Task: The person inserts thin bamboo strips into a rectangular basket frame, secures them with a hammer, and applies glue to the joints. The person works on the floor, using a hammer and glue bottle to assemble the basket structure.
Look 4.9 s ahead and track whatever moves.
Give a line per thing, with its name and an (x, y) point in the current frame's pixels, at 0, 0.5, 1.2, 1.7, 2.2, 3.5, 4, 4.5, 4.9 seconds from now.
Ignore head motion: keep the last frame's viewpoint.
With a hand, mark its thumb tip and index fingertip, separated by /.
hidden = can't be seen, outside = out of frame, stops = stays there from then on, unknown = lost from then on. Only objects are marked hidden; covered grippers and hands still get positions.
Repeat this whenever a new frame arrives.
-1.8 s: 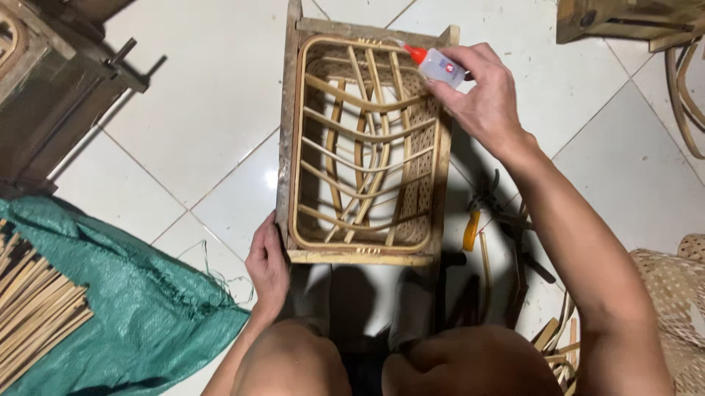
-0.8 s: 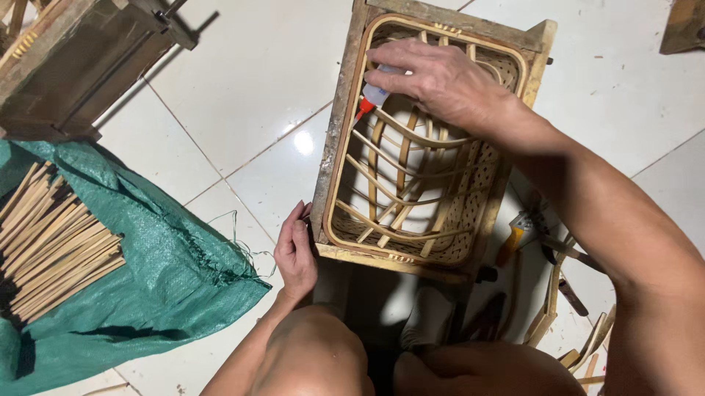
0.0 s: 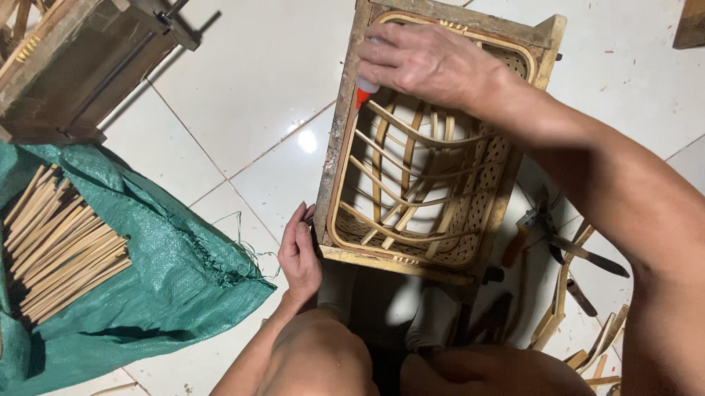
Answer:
glue bottle with red nozzle: (368, 79) (443, 25) (533, 179) (532, 174) (652, 234) hidden (626, 244) stops
rectangular bamboo basket in wooden frame: (427, 141) (445, 148) (513, 171) (507, 183) (513, 190) (600, 237) stops
bent bamboo hoop: hidden hidden hidden hidden hidden outside (83, 246) (305, 207) (540, 166)
left hand: (302, 227)/(302, 205) (298, 231)/(296, 209) (305, 224)/(307, 204) (308, 227)/(306, 206) (370, 253)/(363, 219) (19, 292)/outside unknown
right hand: (397, 64)/(358, 59) (455, 36)/(452, 6) (533, 181)/(515, 185) (532, 176)/(514, 179) (632, 227)/(650, 231) unknown

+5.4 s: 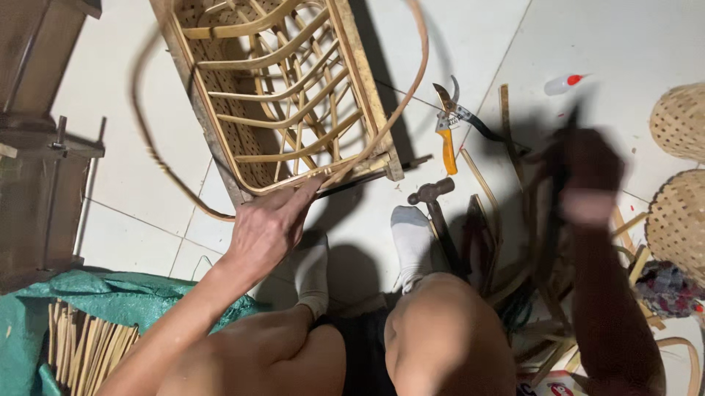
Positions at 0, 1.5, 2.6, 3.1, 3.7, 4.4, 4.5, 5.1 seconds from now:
bent bamboo hoop: (278, 82) (198, 144) (216, 96) (144, 241) (96, 296) stops
dark-bladed knife: (563, 154) (383, 228) (538, 198) (538, 198) (538, 198) hidden hidden hidden
thin bamboo sliver: hidden hidden hidden (444, 79) (321, 166) (330, 162) stops
left hand: (291, 213)/(316, 173) (269, 263)/(292, 228) (272, 223)/(293, 195) (204, 304)/(208, 276) (301, 232)/(290, 214) (346, 211)/(331, 184) (345, 210)/(329, 186) (332, 205)/(329, 186)
right hand: (570, 137)/(548, 146) (370, 211)/(350, 197) (422, 192)/(420, 173) (393, 117)/(388, 128) (346, 182)/(337, 166) (349, 173)/(346, 163) (350, 171)/(345, 160) (350, 158)/(353, 155)

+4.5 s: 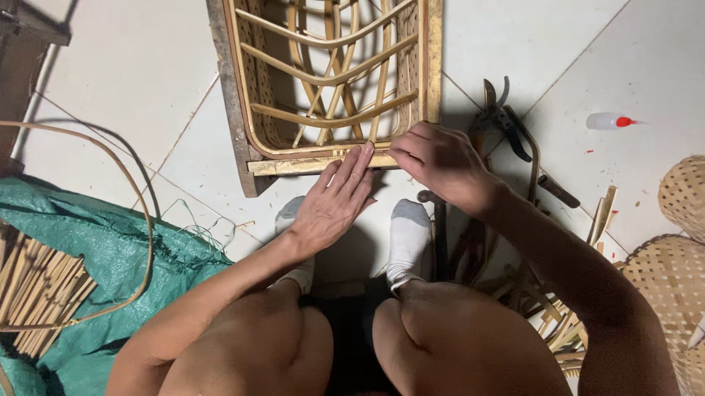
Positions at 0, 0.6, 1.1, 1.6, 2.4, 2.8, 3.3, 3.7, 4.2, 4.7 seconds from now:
dark-bladed knife: hidden hidden hidden hidden (516, 222) (524, 217) (410, 184) (408, 171) (481, 187) (409, 173)
thin bamboo sliver: (378, 148) (377, 145) (380, 140) (380, 140) (370, 138) stops
left hand: (371, 199)/(363, 169) (357, 189)/(360, 168) (356, 189)/(358, 173) (358, 186)/(358, 169) stops
right hand: (397, 161)/(395, 148) (400, 147)/(402, 145) (412, 151)/(406, 140) (402, 144)/(399, 138) (511, 229)/(526, 217) (509, 230)/(534, 208) (404, 207)/(413, 177) (404, 193)/(411, 164) (467, 197)/(479, 185) (401, 197)/(410, 169)

